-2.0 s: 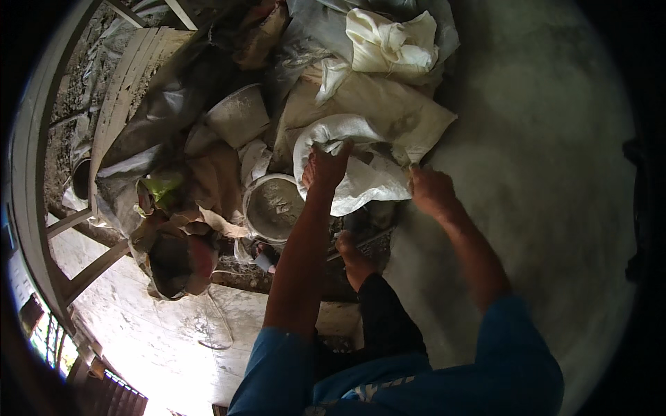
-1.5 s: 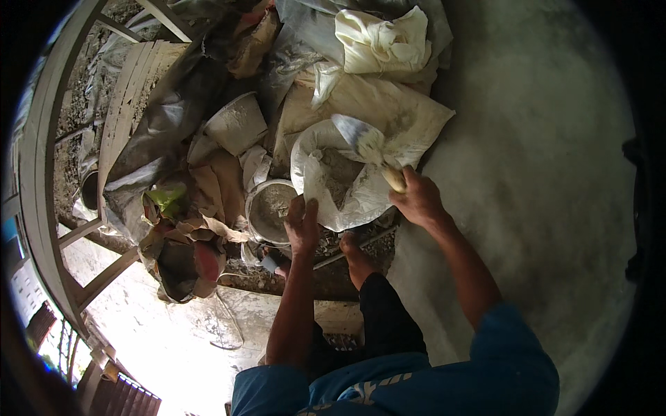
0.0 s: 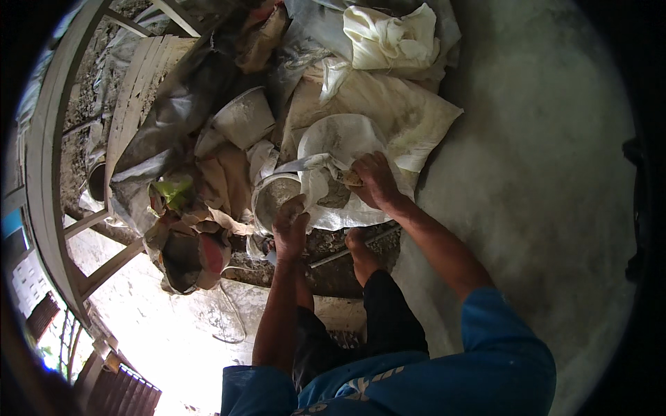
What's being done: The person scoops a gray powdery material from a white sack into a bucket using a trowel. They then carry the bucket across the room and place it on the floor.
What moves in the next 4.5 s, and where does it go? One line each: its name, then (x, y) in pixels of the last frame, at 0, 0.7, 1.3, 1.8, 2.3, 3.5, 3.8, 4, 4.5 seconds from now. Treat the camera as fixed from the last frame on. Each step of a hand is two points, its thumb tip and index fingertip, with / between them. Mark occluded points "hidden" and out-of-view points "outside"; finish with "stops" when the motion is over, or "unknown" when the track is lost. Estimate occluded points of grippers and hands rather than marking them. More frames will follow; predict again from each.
metal trowel with wooden handle: (325, 164) (367, 70) (351, 69) (339, 125) (367, 170) (415, 136) (395, 126) (397, 124) (404, 149)
open white sack of gray powder: (341, 173) (346, 170) (354, 167) (340, 167) (332, 171) (345, 170) (342, 169) (337, 168) (332, 171)
left hand: (304, 217)/(302, 202) (282, 200)/(275, 192) (329, 155)/(320, 144) (305, 145)/(310, 150) (285, 157)/(295, 155) (368, 146)/(364, 145) (358, 123)/(354, 119) (356, 137)/(344, 136) (331, 200)/(338, 199)
right hand: (354, 183)/(355, 170) (372, 127)/(378, 119) (360, 106)/(361, 106) (350, 189)/(354, 168) (358, 213)/(363, 206) (394, 170)/(398, 166) (386, 157)/(384, 151) (383, 157)/(383, 149) (389, 181)/(385, 172)

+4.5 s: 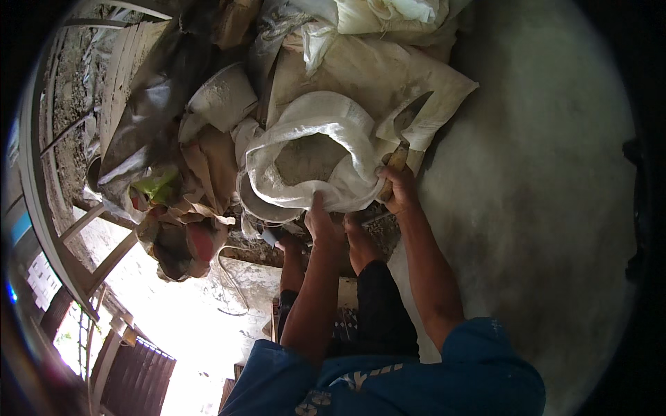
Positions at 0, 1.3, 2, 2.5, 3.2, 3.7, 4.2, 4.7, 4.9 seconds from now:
metal trowel with wooden handle: (402, 131) (359, 67) (353, 158) (319, 134) (321, 146) (327, 169) (337, 169) (291, 228) (289, 213)
left hand: (314, 190)/(325, 186) (268, 157)/(274, 150) (316, 192)/(309, 198) (320, 191)/(326, 202) (336, 202)/(341, 210) (321, 197)/(333, 211) (317, 227)/(325, 241) (293, 303)/(279, 290) (294, 305)/(279, 294)
right hand: (381, 170)/(379, 156) (357, 111)/(359, 106) (390, 187)/(398, 171) (342, 150)/(345, 145) (335, 160)/(342, 157) (342, 173)/(350, 168) (372, 182)/(386, 176) (320, 246)/(330, 230) (307, 227)/(320, 221)

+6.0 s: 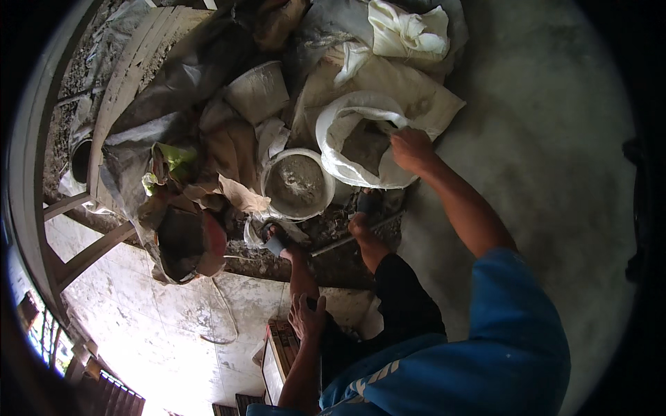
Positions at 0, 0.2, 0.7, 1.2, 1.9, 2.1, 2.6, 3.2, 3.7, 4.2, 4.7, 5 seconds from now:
metal trowel with wooden handle: (383, 127) (377, 135) (362, 155) (392, 144) (307, 196) (301, 198) (385, 157) (371, 149) (363, 145) (383, 142) (387, 150) (336, 198)
right hand: (396, 149)/(398, 148) (376, 154)/(377, 151) (379, 162)/(380, 158) (418, 158)/(422, 154) (323, 206)/(329, 212) (311, 193)/(310, 202) (423, 189)/(421, 172) (378, 145)/(380, 144) (376, 153)/(377, 149) (407, 149)/(408, 138) (421, 161)/(420, 148) (364, 203)/(365, 193)

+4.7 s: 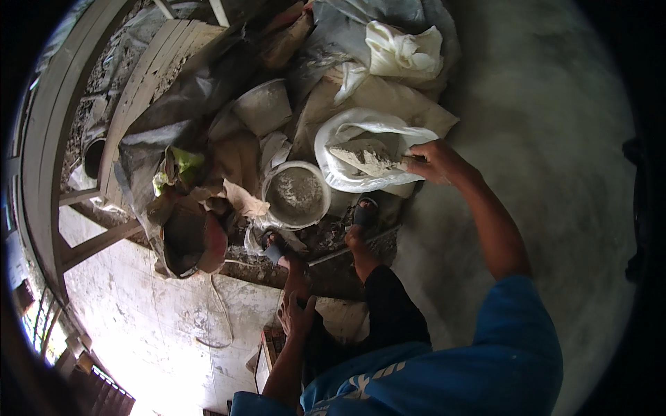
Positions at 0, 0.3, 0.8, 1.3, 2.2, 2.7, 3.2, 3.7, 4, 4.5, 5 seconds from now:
metal trowel with wooden handle: (375, 161) (328, 205) (299, 204) (359, 178) (363, 165) (369, 160) (372, 165) (308, 206) (303, 200) (371, 165) (367, 163)
right hand: (405, 171)/(407, 159) (354, 210)/(355, 202) (306, 200)/(306, 208) (388, 196)/(387, 193) (363, 169)/(366, 166) (388, 168)/(392, 162) (399, 173)/(405, 164) (322, 215)/(330, 217) (309, 195)/(309, 204) (398, 186)/(397, 170) (376, 158)/(379, 156)

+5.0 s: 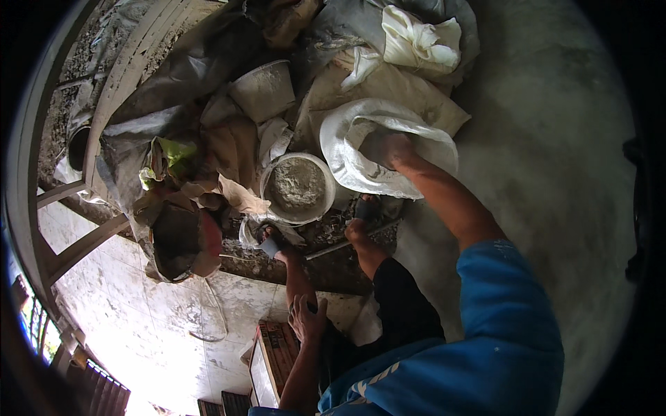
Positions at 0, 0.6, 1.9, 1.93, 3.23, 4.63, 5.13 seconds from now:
metal trowel with wooden handle: (380, 160) (373, 156) (315, 206) (312, 205) (385, 133) (390, 160) (312, 194)
right hand: (386, 152)/(388, 150) (381, 165)/(382, 160) (336, 215)/(343, 215) (331, 213)/(338, 217) (396, 144)/(399, 148) (426, 178)/(426, 167) (332, 205)/(338, 197)

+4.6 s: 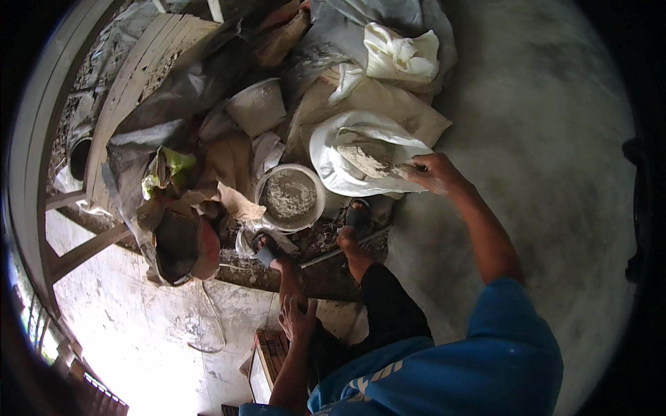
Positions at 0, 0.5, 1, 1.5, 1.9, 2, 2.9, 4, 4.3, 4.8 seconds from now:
metal trowel with wooden handle: (373, 164) (304, 201) (312, 190) (380, 149) (380, 151) (380, 151) (379, 155) (301, 194) (371, 158) (363, 161)
right hand: (406, 178)/(407, 169) (323, 210)/(328, 203) (331, 213)/(331, 197) (392, 157)/(395, 155) (366, 160)/(364, 157) (365, 161)/(364, 158) (406, 167)/(409, 164) (320, 209)/(317, 194) (401, 193)/(403, 175) (371, 160)/(373, 157)

